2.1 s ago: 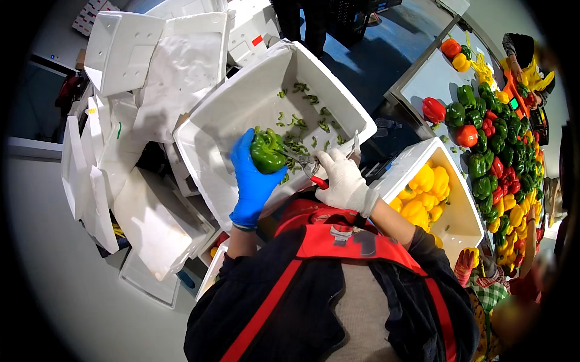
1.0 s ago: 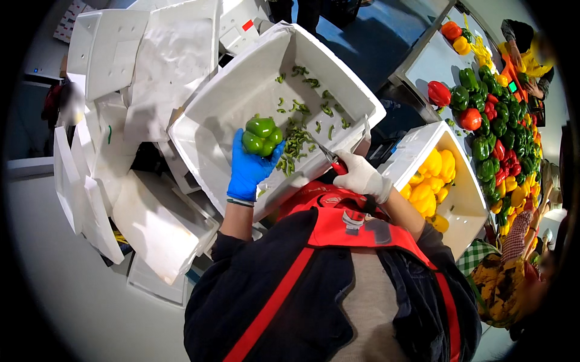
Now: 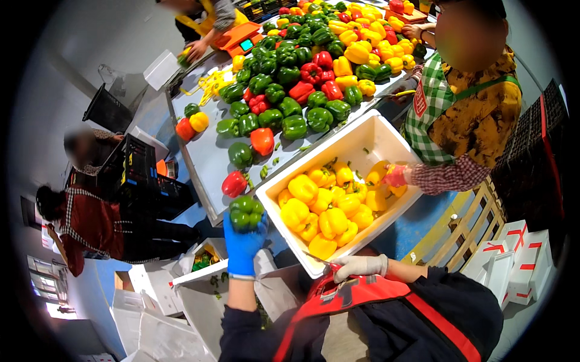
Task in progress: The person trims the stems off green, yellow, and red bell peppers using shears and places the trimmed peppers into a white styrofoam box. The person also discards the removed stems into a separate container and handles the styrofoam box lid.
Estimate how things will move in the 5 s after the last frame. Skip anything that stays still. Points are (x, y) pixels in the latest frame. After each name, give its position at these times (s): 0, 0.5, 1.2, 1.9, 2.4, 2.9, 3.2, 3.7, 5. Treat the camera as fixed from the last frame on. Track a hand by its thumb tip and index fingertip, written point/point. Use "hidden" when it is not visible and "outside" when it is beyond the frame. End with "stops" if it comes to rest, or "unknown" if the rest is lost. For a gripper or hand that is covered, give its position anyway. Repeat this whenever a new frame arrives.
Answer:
green bell pepper: (246, 214) (295, 93) (311, 79) hidden hidden hidden hidden hidden hidden
red-handled shears: (328, 266) (354, 243) (297, 166) (292, 158) (288, 153) stops
white styrofoam box: (222, 303) (222, 303) (222, 303) (250, 314) (244, 325) (239, 333) (243, 323) (249, 311) (254, 311)
white paper liner: (222, 306) (222, 306) (222, 306) (222, 306) (222, 306) (222, 306) (222, 306) (226, 345) (238, 358)
left hand: (226, 211)/(255, 204) (279, 97)/(284, 100) (226, 308)/(224, 304) outside (309, 361)/outside outside (227, 354)/(217, 358) (230, 354)/(221, 355) outside
right hand: (337, 281)/(327, 279) (359, 259)/(349, 254) (311, 169)/(292, 158) (260, 205)/(244, 196) (246, 249)/(239, 239) (262, 264)/(252, 238) (282, 280)/(272, 263) (294, 271)/(288, 266) (178, 284)/(172, 275)

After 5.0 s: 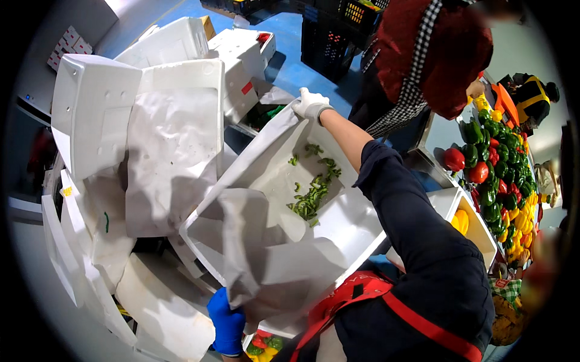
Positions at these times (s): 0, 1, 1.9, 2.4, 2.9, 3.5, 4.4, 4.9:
white styrofoam box: (290, 208) (298, 210) (298, 210) (298, 210) (297, 216) (290, 222) (206, 221) (193, 136)
white paper liner: (270, 249) (300, 235) (147, 178) hidden (60, 121) (54, 138) stops
left hand: (240, 298)/(238, 288) (296, 255)/(298, 223) (70, 215)/(64, 195) unknown
right hand: (298, 105)/(303, 93) (388, 241)/(378, 223) (398, 229)/(392, 218) (367, 254)/(360, 242) (355, 269)/(345, 256) (345, 263)/(340, 258) (343, 228)/(328, 193) (344, 47)/(332, 51)

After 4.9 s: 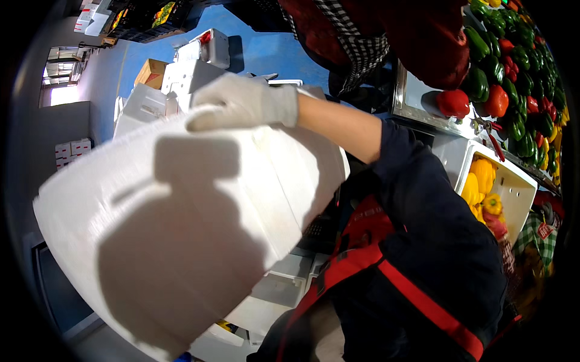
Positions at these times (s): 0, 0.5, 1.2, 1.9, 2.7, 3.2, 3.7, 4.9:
white styrofoam box: (186, 222) (168, 141) (165, 100) (196, 78) (197, 73) (170, 84) (118, 81) outside
left hand: (135, 280)/(146, 276) (91, 247)/(110, 243) unknown
right hand: (195, 133)/(203, 119) (164, 45)/(184, 57) outside/(206, 6) (254, 34)/(254, 14) (255, 43)/(260, 23) (255, 29)/(255, 24) outside outside

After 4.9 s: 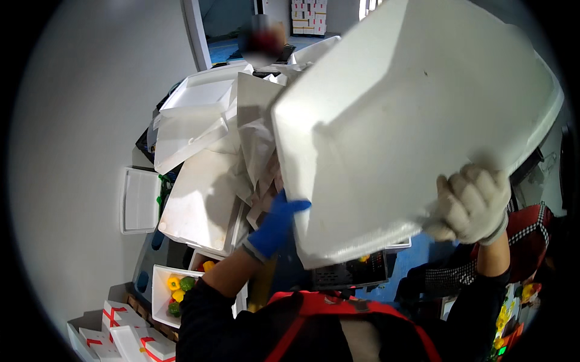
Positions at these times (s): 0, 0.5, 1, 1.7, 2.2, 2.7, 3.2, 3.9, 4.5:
red-handled shears: outside outside outside outside outside outside outside (439, 359) outside
white styrofoam box: (408, 131) (289, 57) hidden hidden (256, 288) hidden hidden hidden hidden
left hand: (307, 203)/(304, 185) (227, 109)/(234, 106) unknown
right hand: (421, 223)/(446, 185) (408, 257)/(416, 240) (331, 310)/(336, 306) outside outside outside outside (431, 355)/(431, 355) outside

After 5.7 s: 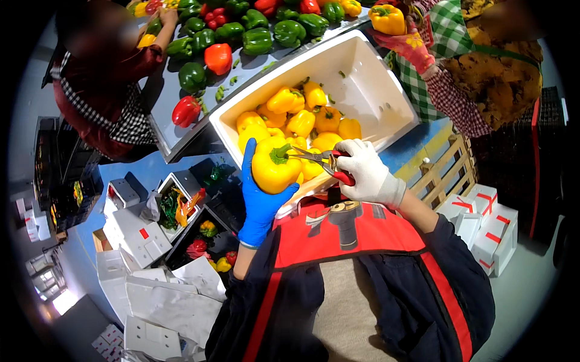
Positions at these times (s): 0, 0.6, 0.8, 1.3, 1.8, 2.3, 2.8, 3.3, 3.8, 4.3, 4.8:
red-handled shears: (326, 162) (342, 155) (351, 166) (367, 146) (364, 150) (364, 143) (364, 148) (339, 154) (331, 154) stops
yellow bell pepper: (275, 165) (307, 151) (305, 155) (271, 18) outside stops
yellow bell pepper: (253, 138) (253, 138) (253, 138) (253, 138) (253, 138) (257, 129) (268, 123) (273, 138) (286, 140) (291, 142) (292, 143)
left hand: (300, 184)/(255, 141) (319, 172)/(293, 129) (315, 170)/(295, 145) outside/(278, 9) outside (257, 136)/(251, 114) (263, 123)/(267, 105) (233, 142)/(267, 128) (251, 138)/(281, 132) (267, 153)/(280, 138) (274, 159)/(280, 140)
right hand: (344, 183)/(343, 170) (354, 172)/(355, 165) (356, 174)/(359, 167) (370, 165)/(365, 166) (360, 169)/(363, 163) (366, 159)/(369, 152) (360, 167)/(368, 158) (343, 178)/(349, 164) (337, 174)/(343, 162) (333, 180)/(341, 165) (338, 180)/(340, 164)

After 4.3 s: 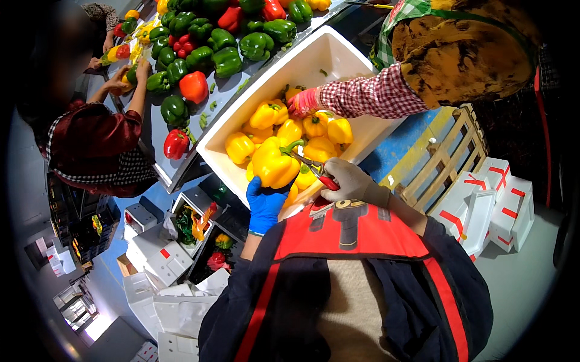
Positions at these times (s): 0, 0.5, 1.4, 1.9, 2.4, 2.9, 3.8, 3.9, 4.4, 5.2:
red-handled shears: (318, 171) (320, 171) (327, 168) (343, 161) (346, 157) (344, 170) (346, 166) (345, 167) (325, 157) (300, 151)
yellow bell pepper: (275, 163) (277, 163) (286, 162) (300, 131) (280, 116) outside outside outside outside hidden
yellow bell pepper: (260, 170) (260, 170) (260, 170) (260, 170) (260, 170) (260, 170) (260, 170) (266, 168) (269, 165) (242, 173)
left hand: (254, 177)/(267, 156) (262, 182)/(268, 159) (273, 173)/(271, 155) (290, 135)/(291, 118) (258, 115)/(276, 111) outside (275, 189)/(270, 152) (273, 186)/(272, 151) (278, 170)/(266, 137) (276, 175)/(239, 148)
right hand: (323, 194)/(330, 176) (328, 193)/(329, 176) (335, 184)/(337, 175) (344, 177)/(346, 171) (346, 175)/(351, 170) (348, 179)/(344, 172) (347, 184)/(334, 176) (345, 193)/(334, 177) (323, 179)/(318, 153) (318, 175)/(307, 137)

